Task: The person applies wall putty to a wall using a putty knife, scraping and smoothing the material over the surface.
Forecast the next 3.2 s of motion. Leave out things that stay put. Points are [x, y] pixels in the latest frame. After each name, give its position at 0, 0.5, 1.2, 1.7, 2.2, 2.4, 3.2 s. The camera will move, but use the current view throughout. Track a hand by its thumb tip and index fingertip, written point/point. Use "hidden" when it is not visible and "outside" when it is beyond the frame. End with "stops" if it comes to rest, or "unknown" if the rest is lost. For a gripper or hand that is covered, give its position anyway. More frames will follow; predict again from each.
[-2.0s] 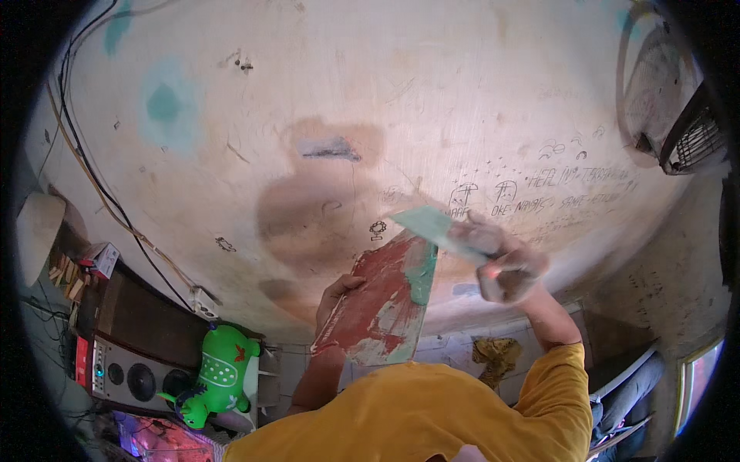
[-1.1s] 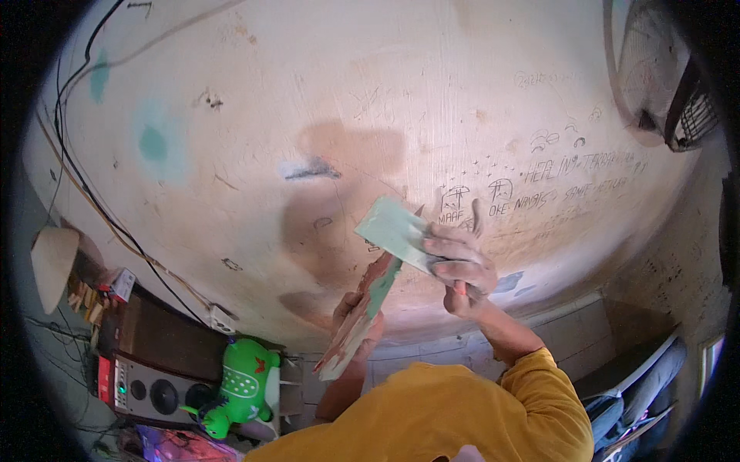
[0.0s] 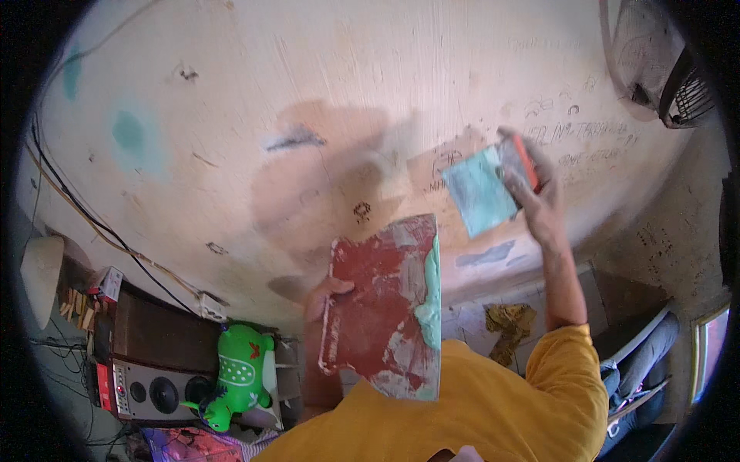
metal putty knife with orange grip: [490, 185] [487, 215] [500, 213] [484, 127] [455, 194] [465, 204] [454, 187]
wide red plastic scraper: [385, 307] [384, 310] [400, 289] [368, 258] [362, 266] [361, 263] [357, 255]
left hand: [345, 278]/[369, 257] [353, 272]/[374, 254] [372, 254]/[398, 245] [335, 237]/[363, 221] [319, 239]/[349, 219] [324, 241]/[355, 222] [333, 238]/[362, 208]
right hand: [500, 171]/[504, 132] [484, 198]/[471, 174] [503, 192]/[485, 176] [510, 102]/[495, 78] [493, 221]/[479, 221] [493, 234]/[480, 233] [481, 181]/[478, 154]

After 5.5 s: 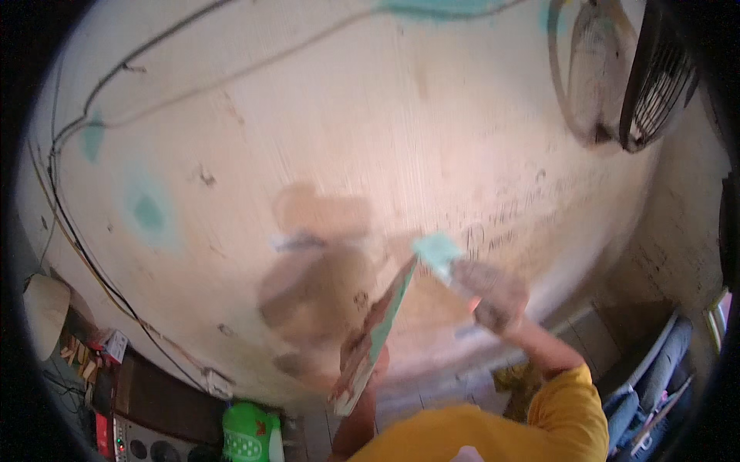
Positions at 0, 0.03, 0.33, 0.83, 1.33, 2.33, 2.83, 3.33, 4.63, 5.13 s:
metal putty knife with orange grip: [445, 262] [437, 272] [499, 217] [425, 12] [397, 1] [351, 14] outside outside [533, 17] [487, 317]
wide red plastic scraper: [373, 337] [368, 340] [305, 337] [290, 354] [286, 350] [287, 354] [305, 353] [352, 346] [354, 346] [282, 366]
left hand: [349, 330]/[370, 311] [349, 327]/[370, 309] [291, 356]/[308, 319] [278, 375]/[291, 344] [268, 366]/[276, 356] [265, 359]/[270, 366] [280, 359]/[287, 363] [325, 360]/[337, 359] [317, 362]/[329, 354] [260, 358]/[273, 353]
right hand: [471, 291]/[459, 277] [464, 296]/[451, 282] [517, 228]/[514, 219] [438, 40]/[427, 8] [408, 30]/outside [361, 39]/[354, 15] outside outside [558, 11]/[549, 6] [496, 300]/[485, 300]

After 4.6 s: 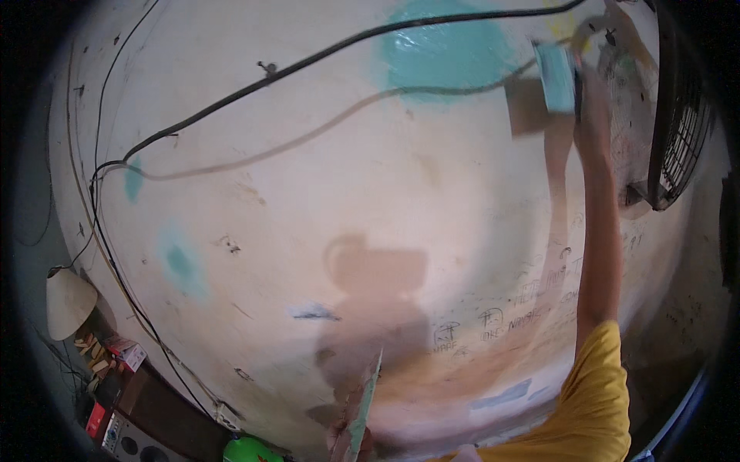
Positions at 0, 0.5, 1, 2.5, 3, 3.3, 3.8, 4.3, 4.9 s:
metal putty knife with orange grip: [557, 76] [505, 395] [458, 441] [502, 409] [393, 407] [283, 402] [216, 396] [224, 390] [222, 362]
wide red plastic scraper: [365, 410] [289, 416] [293, 416] [403, 452] outside [267, 458] [224, 447] [185, 440] [226, 419]
left hand: [326, 418]/[338, 413] [271, 404]/[283, 403] [267, 423]/[280, 417] outside/[378, 443] outside/[328, 451] [240, 454]/[252, 443] [198, 438]/[210, 432] [168, 435]/[173, 424] [207, 417]/[214, 406]
right hand: [581, 65]/[573, 60] [515, 379]/[505, 378] [465, 431]/[452, 432] [507, 399]/[501, 399] [386, 396]/[373, 386] [277, 393]/[272, 389] [210, 390]/[212, 385] [223, 385]/[225, 377] [232, 378]/[241, 367]

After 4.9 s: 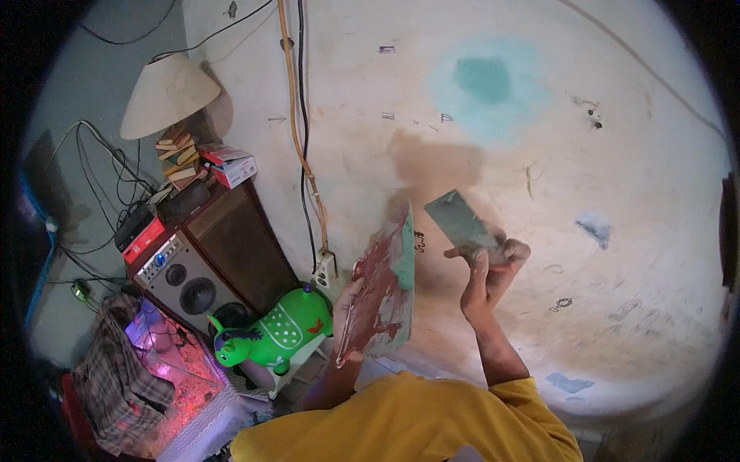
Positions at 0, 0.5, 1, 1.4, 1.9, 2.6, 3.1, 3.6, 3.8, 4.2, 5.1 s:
metal putty knife with orange grip: [465, 226] [431, 250] [459, 260] [414, 222] [332, 150] [342, 162] [331, 193] [315, 196] [311, 200] [336, 226] [344, 218]
wide red plastic scraper: [379, 289] [387, 271] [352, 295] [307, 269] [268, 236] [265, 230] [279, 232] [286, 229] [286, 236] [299, 240] [283, 238]
left hand: [352, 278]/[368, 266] [370, 283]/[385, 271] [311, 285]/[324, 269] [271, 250]/[288, 237] [251, 206]/[270, 197] [257, 195]/[277, 188] [275, 197]/[287, 197] [287, 197]/[304, 196] [291, 205]/[308, 205] [302, 216]/[319, 220] [277, 205]/[297, 205]
right hand: [472, 253]/[492, 244] [451, 301]/[434, 278] [474, 267]/[481, 245] [436, 216]/[443, 187] [344, 136]/[347, 109] [343, 149]/[348, 128] [333, 180]/[334, 162] [318, 182]/[317, 166] [316, 189]/[310, 170] [334, 215]/[328, 204] [343, 205]/[347, 194]

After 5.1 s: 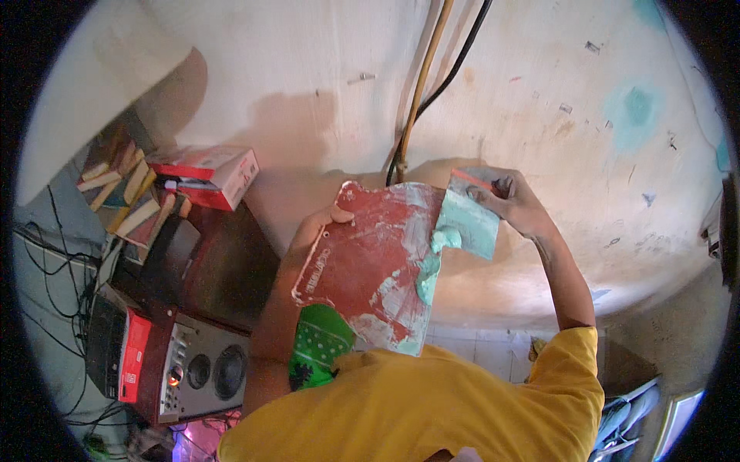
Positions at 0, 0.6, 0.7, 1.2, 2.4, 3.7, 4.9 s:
metal putty knife with orange grip: [472, 215] [449, 233] [443, 245] [503, 223] outside outside outside
wide red plastic scraper: [373, 262] [367, 264] [365, 266] [345, 259] [493, 183] [484, 157] [489, 154]
left hand: [346, 217]/[369, 207] [350, 224]/[367, 222] [342, 234]/[356, 225] [313, 218]/[334, 205] [471, 155]/[468, 104] [477, 146]/[476, 115] [480, 152]/[481, 122]
right hand: [471, 200]/[460, 182] [448, 218]/[438, 201] [442, 230]/[431, 213] [508, 203]/[464, 194] [401, 30]/[412, 6] outside [351, 16]/[381, 4]

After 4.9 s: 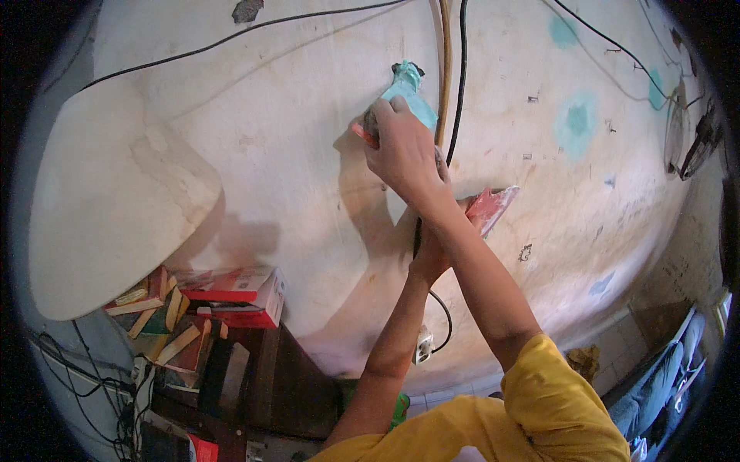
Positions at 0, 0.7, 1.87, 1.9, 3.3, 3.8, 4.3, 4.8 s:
metal putty knife with orange grip: [395, 111] [503, 41] [440, 40] [438, 41] [415, 38] [414, 41] [408, 32] [439, 39]
left hand: [477, 217]/[469, 193] [481, 205]/[464, 211] [476, 210]/[467, 211] [476, 210]/[468, 211] [474, 209]/[469, 209] [481, 208]/[464, 212] stops
right hand: [355, 133]/[377, 119] [526, 36]/[525, 4] [449, 14]/outside [448, 15]/outside [402, 13]/[388, 2] [400, 22]/[382, 10] [405, 5]/outside [438, 18]/outside

